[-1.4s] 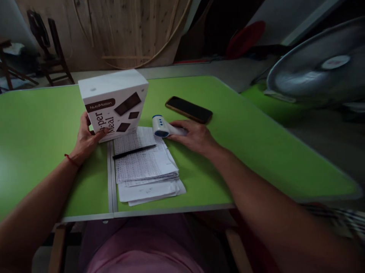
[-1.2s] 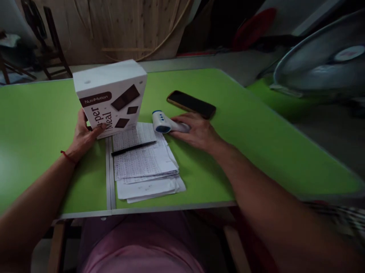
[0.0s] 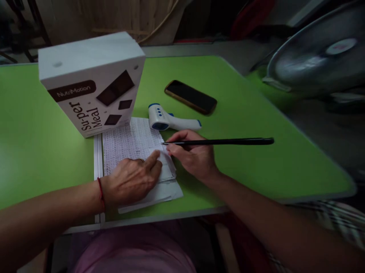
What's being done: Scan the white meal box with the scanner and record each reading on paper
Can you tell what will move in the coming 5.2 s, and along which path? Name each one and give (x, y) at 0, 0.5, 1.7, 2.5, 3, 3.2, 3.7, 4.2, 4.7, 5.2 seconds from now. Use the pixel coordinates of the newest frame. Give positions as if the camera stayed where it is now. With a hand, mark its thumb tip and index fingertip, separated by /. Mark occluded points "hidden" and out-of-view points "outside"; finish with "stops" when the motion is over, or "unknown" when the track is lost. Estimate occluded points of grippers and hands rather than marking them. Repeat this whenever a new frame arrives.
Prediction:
black pen: (218, 142) (210, 149) (209, 149) (211, 149) (210, 149) (210, 149) (211, 148) (209, 148) (213, 148) (215, 147)
right hand: (167, 144)/(169, 143) (168, 145)/(170, 152) (167, 145)/(170, 151) (168, 145)/(170, 150) (168, 145)/(170, 151) (168, 146)/(170, 151) (169, 143)/(172, 150) stops

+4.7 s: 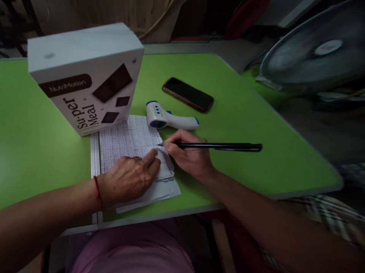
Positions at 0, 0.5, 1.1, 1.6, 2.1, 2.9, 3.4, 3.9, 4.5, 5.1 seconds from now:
white meal box: (89, 80) (89, 80) (89, 80) (89, 80) (89, 80) (89, 80) (97, 86) (103, 89) (116, 100) (116, 100)
white and blue handheld scanner: (169, 118) (169, 118) (169, 118) (169, 118) (169, 118) (169, 118) (169, 118) (202, 83) (141, 111) (137, 114)
black pen: (210, 146) (211, 145) (210, 145) (210, 145) (209, 146) (143, 137) (130, 140) stops
left hand: (148, 169)/(149, 167) (147, 170)/(149, 166) (149, 170)/(151, 166) (149, 170)/(151, 165) (149, 170)/(150, 166) (162, 186)/(170, 184) unknown
right hand: (168, 142)/(169, 149) (168, 141)/(170, 148) (168, 143)/(171, 149) (167, 142)/(170, 149) (167, 142)/(170, 149) (163, 137)/(162, 143) (168, 129)/(164, 113) (169, 109)/(177, 94) (123, 116)/(125, 113) (117, 117)/(123, 123)

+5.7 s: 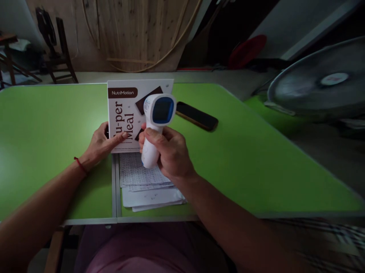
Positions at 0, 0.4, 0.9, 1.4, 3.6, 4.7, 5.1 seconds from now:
white meal box: (138, 116) (138, 116) (125, 102) (126, 107) hidden (136, 110) (136, 110)
white and blue handheld scanner: (156, 128) (157, 128) (196, 113) (176, 133) (170, 135) (167, 138) (168, 138)
left hand: (130, 134)/(123, 127) (129, 134)/(122, 128) (121, 129)/(110, 119) (120, 132)/(108, 117) unknown
right hand: (142, 127)/(143, 133) (143, 127)/(142, 132) (180, 129)/(179, 120) (176, 141)/(174, 132) (172, 142)/(171, 135) (172, 145)/(171, 137) (172, 145)/(172, 137)

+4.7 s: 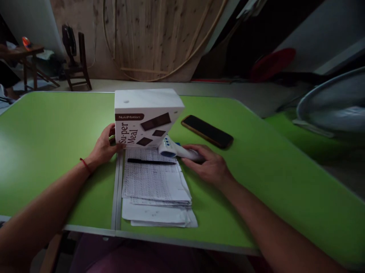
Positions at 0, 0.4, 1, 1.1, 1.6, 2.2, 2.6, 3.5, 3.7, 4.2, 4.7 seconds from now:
black pen: (152, 162) (152, 162) (152, 162) (152, 162) (153, 161) (268, 139) (228, 177) (222, 183) stops
left hand: (125, 147)/(121, 129) (125, 146)/(121, 129) (125, 146)/(121, 129) (125, 146)/(121, 129) (125, 141)/(116, 119) (155, 182)/(162, 180) (163, 196)/(167, 194) stops
right hand: (182, 158)/(181, 150) (182, 158)/(182, 150) (184, 158)/(183, 151) (185, 158)/(183, 151) (173, 160)/(170, 157) (192, 157)/(197, 159) (185, 170)/(186, 171) (182, 173)/(184, 179) stops

